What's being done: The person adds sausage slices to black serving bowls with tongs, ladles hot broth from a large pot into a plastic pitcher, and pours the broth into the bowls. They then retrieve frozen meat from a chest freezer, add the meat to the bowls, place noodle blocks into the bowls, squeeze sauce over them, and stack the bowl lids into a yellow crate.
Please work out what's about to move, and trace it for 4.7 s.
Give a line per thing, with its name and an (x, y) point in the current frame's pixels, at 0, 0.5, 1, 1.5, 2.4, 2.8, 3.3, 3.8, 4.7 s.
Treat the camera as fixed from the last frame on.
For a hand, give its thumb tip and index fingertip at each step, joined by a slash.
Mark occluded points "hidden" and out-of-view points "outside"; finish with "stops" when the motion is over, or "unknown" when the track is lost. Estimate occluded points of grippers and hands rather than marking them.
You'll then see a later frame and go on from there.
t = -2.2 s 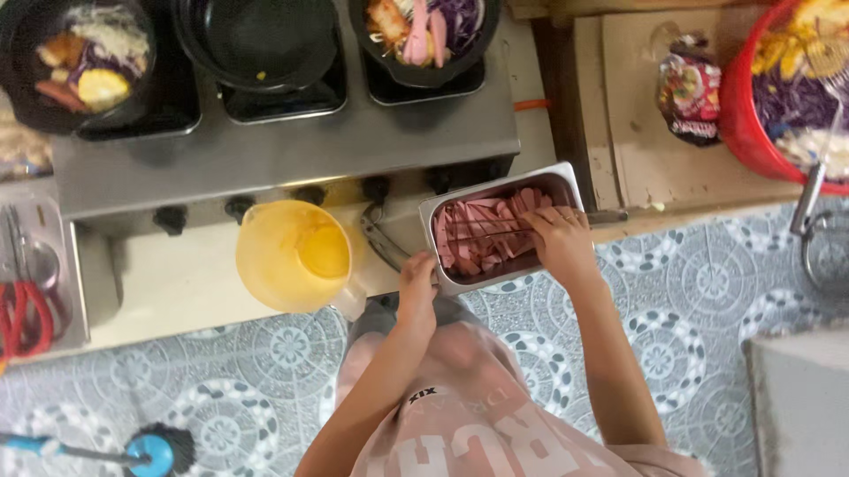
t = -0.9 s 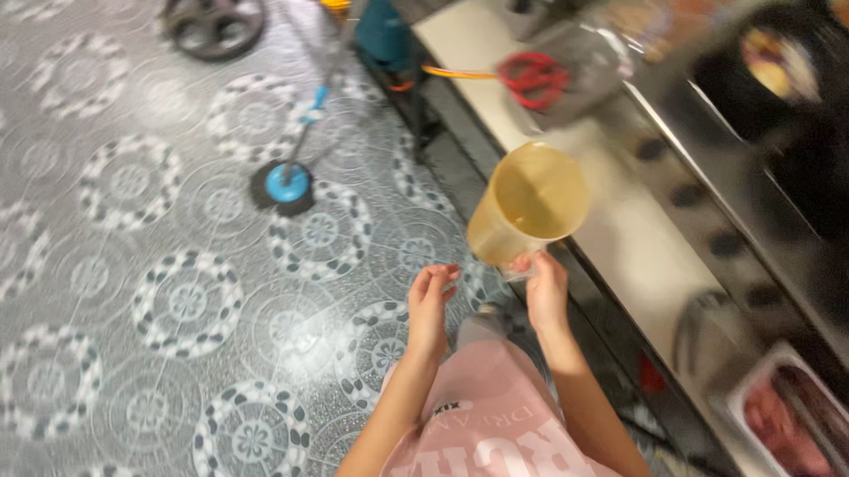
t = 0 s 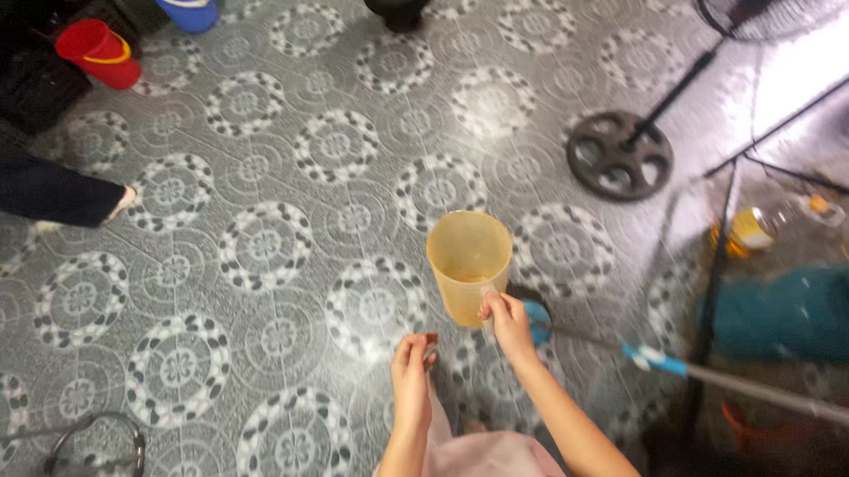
translucent yellowish plastic pitcher: (470, 265) (446, 129) outside outside outside outside outside outside outside
large metal pot lid with cloth-wrapped handle: hidden outside outside outside outside outside (373, 21) (378, 39) (381, 49)
left hand: (419, 337)/(428, 337) (408, 150)/(415, 154) (410, 8)/(418, 11) outside outside outside outside outside outside/(373, 0)
right hand: (491, 293)/(487, 313) (463, 138)/(457, 155) outside/(447, 9) outside outside outside outside outside outside

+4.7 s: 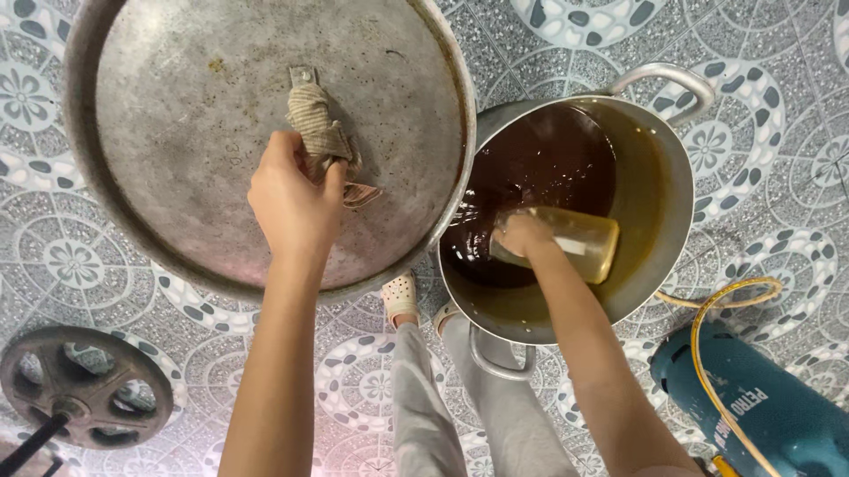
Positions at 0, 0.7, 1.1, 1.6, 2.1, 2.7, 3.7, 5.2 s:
translucent yellowish plastic pitcher: (560, 244) (486, 199) (549, 183) (572, 230) (485, 246) (570, 178) (529, 256) (544, 233)
large metal pot lid with cloth-wrapped handle: (269, 126) (277, 134) (281, 138) (283, 143) (289, 157) (292, 155) (301, 159) (283, 165)
left hand: (338, 166)/(304, 152) (343, 173)/(306, 159) (351, 176)/(315, 161) (350, 183)/(316, 167) (350, 190)/(318, 176) (358, 186)/(328, 166) (364, 192)/(336, 175) (348, 200)/(317, 186)
right hand: (484, 227)/(501, 226) (510, 117)/(496, 144) (499, 137)/(519, 153) (503, 222)/(512, 221) (473, 174)/(474, 190) (498, 177)/(502, 169) (455, 241)/(459, 226) (485, 241)/(505, 249)

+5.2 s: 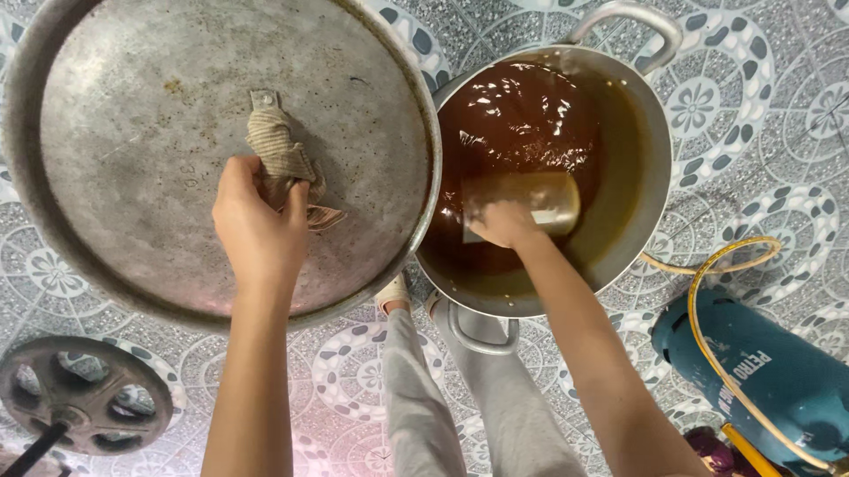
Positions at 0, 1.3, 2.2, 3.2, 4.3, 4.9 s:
translucent yellowish plastic pitcher: (523, 205) (565, 206) (628, 349) (686, 349) (619, 283) outside
large metal pot lid with cloth-wrapped handle: (223, 148) (265, 177) (357, 218) (511, 194) (506, 182) (506, 182)
left hand: (300, 182)/(264, 169) (289, 187)/(256, 178) (385, 211)/(349, 201) (525, 200)/(496, 191) (374, 370)/(377, 360) outside
right hand: (462, 218)/(485, 225) (593, 260)/(590, 285) (671, 404)/(660, 419) (742, 429)/(721, 431) (712, 383)/(691, 369) (37, 272)/(96, 323)

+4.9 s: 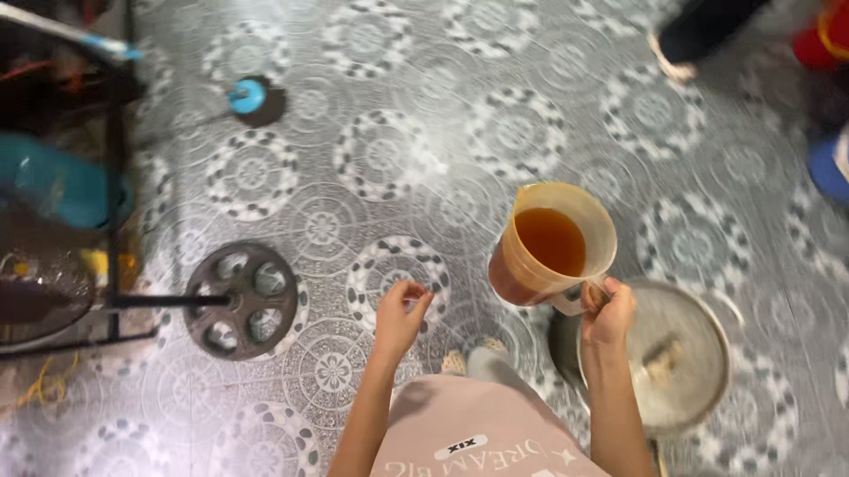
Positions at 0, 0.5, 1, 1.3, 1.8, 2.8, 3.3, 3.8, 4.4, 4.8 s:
translucent yellowish plastic pitcher: (552, 246) (352, 63) outside outside outside outside outside outside outside outside
left hand: (428, 294)/(424, 292) (283, 135)/(278, 137) outside/(122, 2) outside outside outside outside outside outside outside
right hand: (610, 281)/(604, 295) (404, 46)/(407, 63) outside outside outside outside outside outside outside outside

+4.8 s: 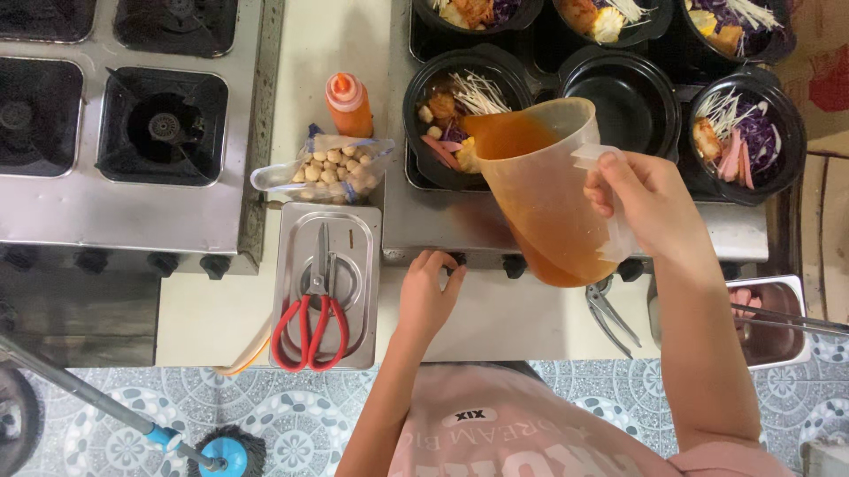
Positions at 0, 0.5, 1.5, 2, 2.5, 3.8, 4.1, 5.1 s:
translucent yellowish plastic pitcher: (548, 191) (559, 189) (551, 180) (629, 177) (825, 196) outside outside outside
left hand: (463, 270)/(452, 268) (472, 270)/(462, 267) (467, 273)/(456, 270) (488, 275)/(480, 269) (583, 278)/(571, 275) (688, 275)/(676, 270) stops
right hand: (605, 156)/(589, 184) (612, 148)/(599, 179) (620, 144)/(605, 175) (752, 190)/(723, 166) outside outside outside outside

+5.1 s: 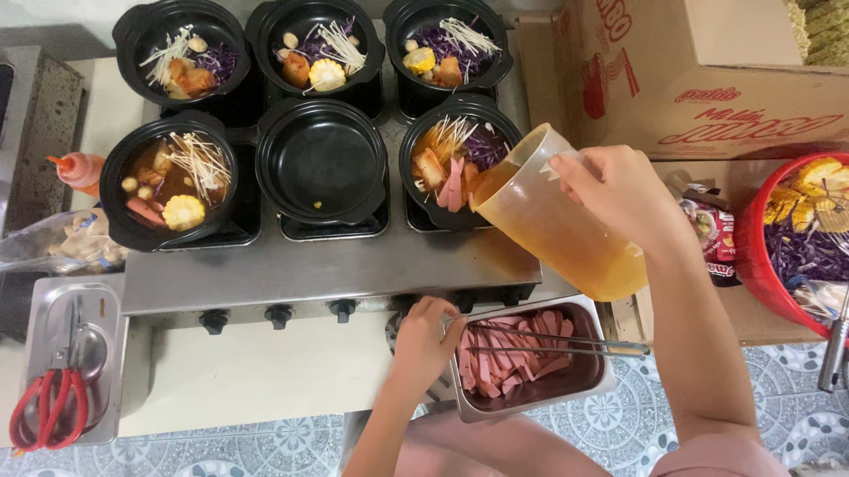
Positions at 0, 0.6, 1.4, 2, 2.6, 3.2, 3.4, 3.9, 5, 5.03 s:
translucent yellowish plastic pitcher: (560, 213) (553, 206) (143, 410) outside outside outside hidden hidden hidden hidden
left hand: (462, 321)/(453, 314) (450, 321)/(440, 316) (202, 463)/(194, 459) outside (31, 449)/outside outside outside outside unknown
right hand: (555, 163)/(571, 191) (641, 173)/(629, 201) (316, 312)/(328, 344) outside (70, 356)/(78, 364) outside outside outside outside outside

